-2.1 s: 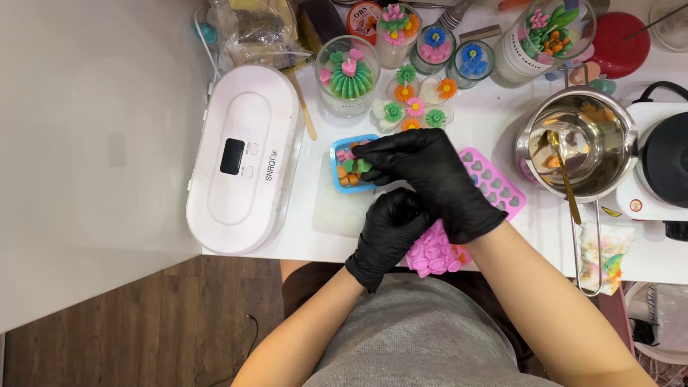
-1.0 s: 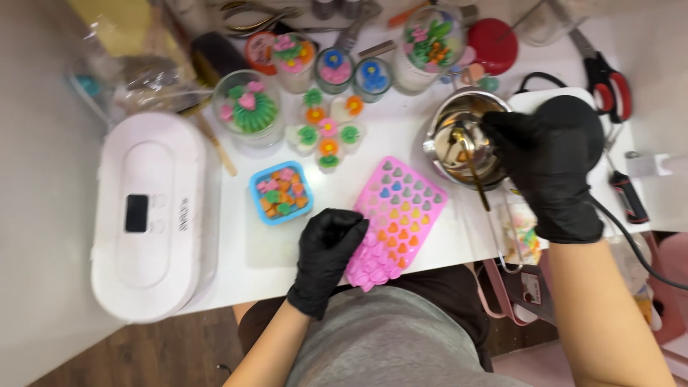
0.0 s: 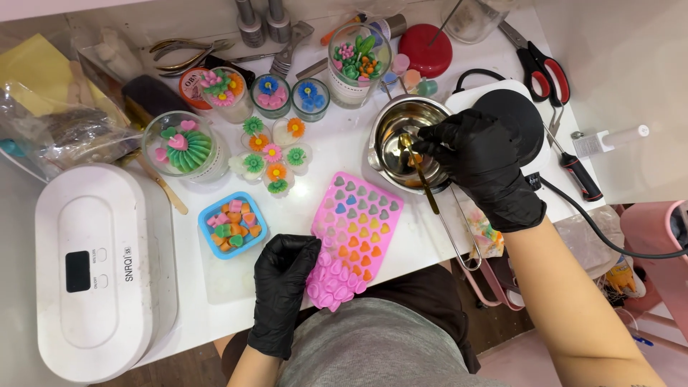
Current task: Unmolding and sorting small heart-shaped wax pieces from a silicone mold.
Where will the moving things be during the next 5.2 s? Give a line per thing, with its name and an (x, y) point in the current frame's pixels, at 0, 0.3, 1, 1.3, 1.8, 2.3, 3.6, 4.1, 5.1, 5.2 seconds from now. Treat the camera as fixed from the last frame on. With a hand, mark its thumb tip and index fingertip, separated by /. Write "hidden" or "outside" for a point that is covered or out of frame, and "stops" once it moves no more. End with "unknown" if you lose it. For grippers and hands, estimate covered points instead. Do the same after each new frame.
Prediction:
pink silicone heart mold: (354, 239) (353, 238) (351, 236) (353, 239) (355, 237) (355, 235) (356, 236) (360, 240) (349, 223) (349, 221)
left hand: (315, 252)/(310, 246) (316, 254)/(313, 248) (307, 250)/(306, 248) (307, 253)/(307, 250) (316, 247)/(310, 247) (314, 248)/(304, 244) (318, 249)/(305, 242) (320, 249)/(311, 247) (327, 255)/(316, 260) (324, 253)/(311, 261)
right hand: (424, 140)/(434, 135) (427, 143)/(435, 129) (452, 136)/(435, 119) (508, 116)/(490, 148) (506, 111)/(483, 136) (473, 100)/(424, 119) (519, 76)/(478, 107) (541, 111)/(472, 129) (334, 260)/(343, 239) (335, 264)/(330, 231)

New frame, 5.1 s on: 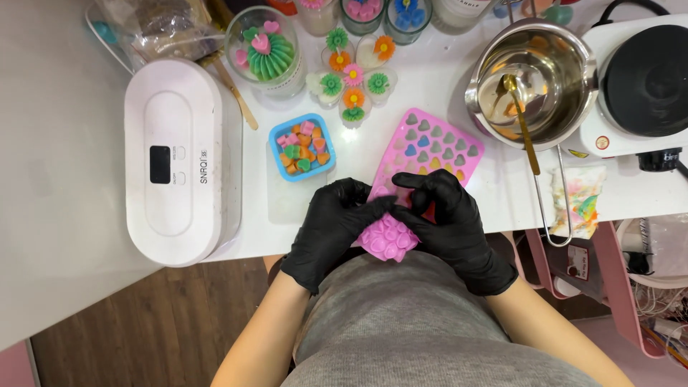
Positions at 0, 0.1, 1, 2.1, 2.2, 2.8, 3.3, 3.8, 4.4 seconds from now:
pink silicone heart mold: (421, 177) (422, 175) (423, 171) (435, 192) (435, 192) (435, 192) (425, 179) (423, 176) (419, 176)
light green wax heart: hidden hidden (444, 190) (562, 84) (564, 78) (295, 151) stops
left hand: (387, 205)/(373, 207) (384, 203)/(368, 207) (390, 190)/(374, 173) (577, 96)/(592, 52) (575, 90)/(586, 49) (308, 161)/(303, 129) (403, 219)/(385, 191) (398, 205)/(375, 209) (398, 201)/(395, 196)
right hand: (395, 212)/(411, 193) (393, 217)/(398, 181) (426, 197)/(441, 175) (585, 100)/(597, 77) (581, 102)/(599, 73) (443, 209)/(436, 184) (424, 220)/(426, 189) (409, 218)/(414, 185) (418, 213)/(423, 186)

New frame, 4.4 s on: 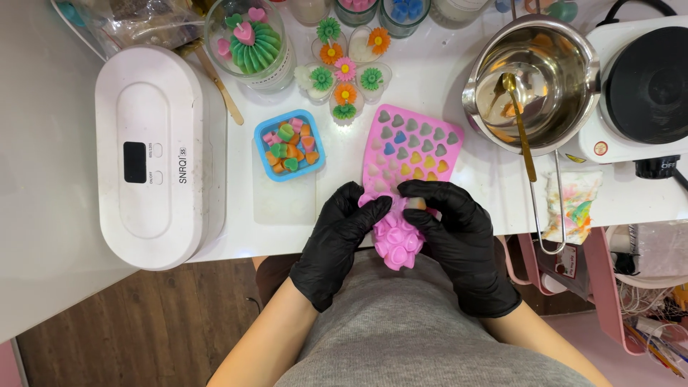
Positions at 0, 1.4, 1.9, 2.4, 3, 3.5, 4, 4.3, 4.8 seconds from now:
pink silicone heart mold: (409, 181) (404, 177) (407, 177) (404, 179) (394, 207) (389, 182) (397, 183) (398, 183) (396, 189)
white and orange wax heart: (416, 204) (310, 155) stops
white wax heart: hidden hidden (392, 189) (400, 192) (337, 152) (295, 145) stops
left hand: (387, 205)/(384, 200) (373, 205)/(367, 197) (374, 205)/(375, 194) (384, 205)/(379, 198) (370, 203)/(363, 202) (361, 210)/(352, 196) (360, 202)/(370, 192) (364, 199)/(378, 187) (383, 228)/(361, 210)
right hand: (407, 218)/(412, 190) (412, 201)/(406, 178) (387, 212)/(386, 169) (392, 209)/(398, 177) (336, 171)/(330, 137) (410, 176)/(397, 155) (405, 188)/(389, 178) (406, 189)/(394, 176) (422, 190)/(412, 176)

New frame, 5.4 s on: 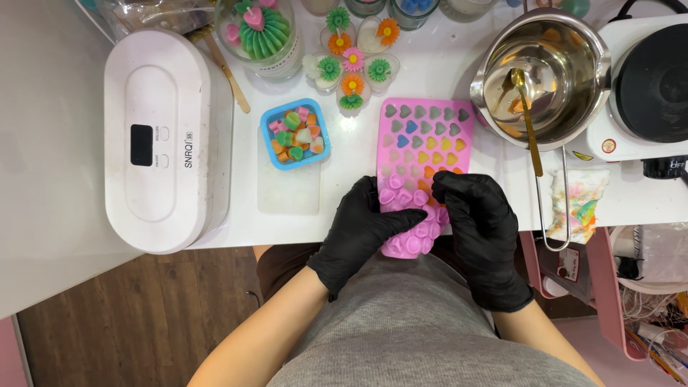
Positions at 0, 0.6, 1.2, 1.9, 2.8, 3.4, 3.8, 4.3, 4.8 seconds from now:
pink silicone heart mold: (421, 177) (423, 174) (423, 174) (412, 172) (426, 172) (426, 172) (437, 171) (429, 170) (428, 168)
orange wax heart: hidden (439, 198) (352, 149) (348, 116) (348, 116) (348, 116) (348, 116) (348, 116) (340, 140)
orange wax heart: hidden hidden hidden hidden hidden (396, 205) (284, 126) hidden hidden
left hand: (417, 213)/(408, 187) (409, 206)/(412, 176) (412, 208)/(403, 173) (398, 205)/(406, 167) (431, 219)/(444, 188) (427, 197)/(422, 188) (290, 134)/(276, 103) (358, 137)/(331, 126) (347, 148)/(328, 143)
right hand: (445, 202)/(446, 185) (424, 214)/(431, 181) (358, 164)/(349, 130) (463, 196)/(479, 166) (456, 218)/(440, 214) (447, 213)/(434, 210) (465, 209)/(453, 201) (473, 220)/(466, 215) (488, 232)/(482, 227)

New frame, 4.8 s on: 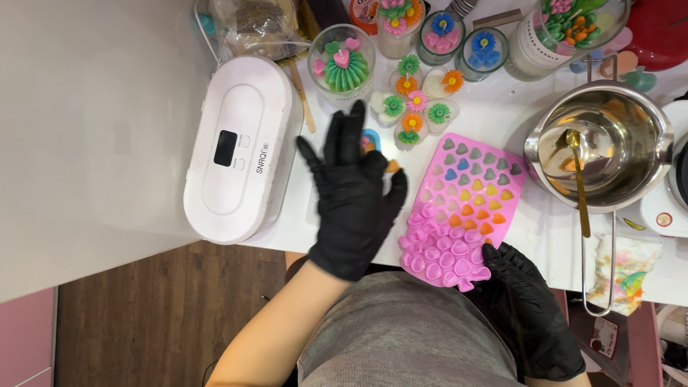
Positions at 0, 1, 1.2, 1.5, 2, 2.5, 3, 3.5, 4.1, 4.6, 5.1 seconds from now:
orange wax heart: (392, 167) (362, 174) (362, 174) (362, 174) (362, 174) hidden hidden hidden hidden hidden hidden
orange wax heart: (486, 228) (486, 228) (486, 228) (498, 243) (481, 242) (346, 156) (373, 154) (373, 154) (373, 154) (373, 154) hidden
orange wax heart: hidden hidden hidden hidden hidden (477, 232) (477, 232) (477, 232) (469, 233) (455, 217) (412, 174)
left hand: (398, 175)/(383, 168) (412, 220)/(416, 201) (478, 271)/(487, 237) (482, 263)/(484, 232) (478, 259)/(480, 234) (376, 170)/(369, 145) (456, 227)/(460, 202) (469, 257)/(485, 216) (476, 250)/(482, 216) (464, 228)/(458, 205) (466, 253)/(461, 210)
right hand: (519, 285)/(513, 278) (485, 271)/(490, 262) (487, 275)/(491, 264) (481, 274)/(487, 256) (487, 272)/(492, 251) (488, 266)/(489, 247) (488, 252)/(490, 239) (479, 252)/(476, 254) (481, 257)/(476, 243) (487, 258)/(487, 242) (484, 253)/(496, 241)

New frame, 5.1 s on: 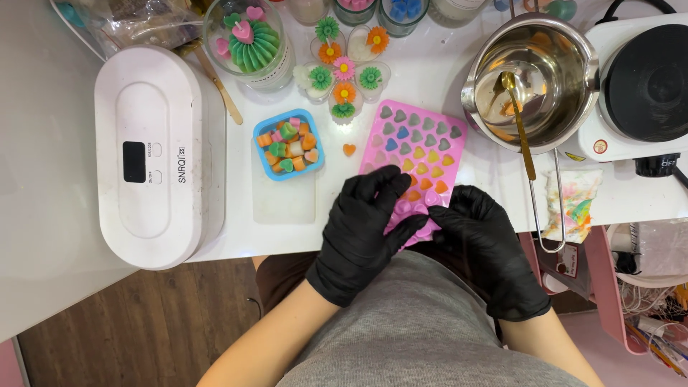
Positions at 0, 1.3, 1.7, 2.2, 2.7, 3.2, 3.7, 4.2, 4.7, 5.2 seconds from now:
pink silicone heart mold: (410, 172) (412, 177) (413, 176) (417, 174) (418, 174) (427, 176) (419, 185) (422, 178) (421, 183) (426, 177)
orange wax heart: (441, 187) (437, 195) (425, 182) (355, 159) stops
orange wax heart: hidden hidden hidden hidden (425, 190) (422, 184) (368, 153) (371, 124) stops
orange wax heart: hidden hidden hidden hidden hidden hidden (416, 205) (418, 203) (383, 184) (328, 141)
left hand: (421, 218)/(407, 175) (444, 211)/(441, 175) (433, 199)/(428, 166) (438, 209)/(429, 169) (432, 200)/(428, 169) (427, 195)/(426, 167) (382, 170)/(363, 132) (424, 221)/(419, 183) (391, 193)/(389, 170) (402, 212)/(396, 181)
right hand: (442, 211)/(451, 195) (448, 216)/(449, 201) (444, 212)/(445, 204) (453, 216)/(452, 202) (458, 208)/(442, 189) (453, 205)/(436, 182) (453, 216)/(451, 201) (442, 218)/(443, 206) (437, 216)/(433, 198) (434, 214)/(437, 190)

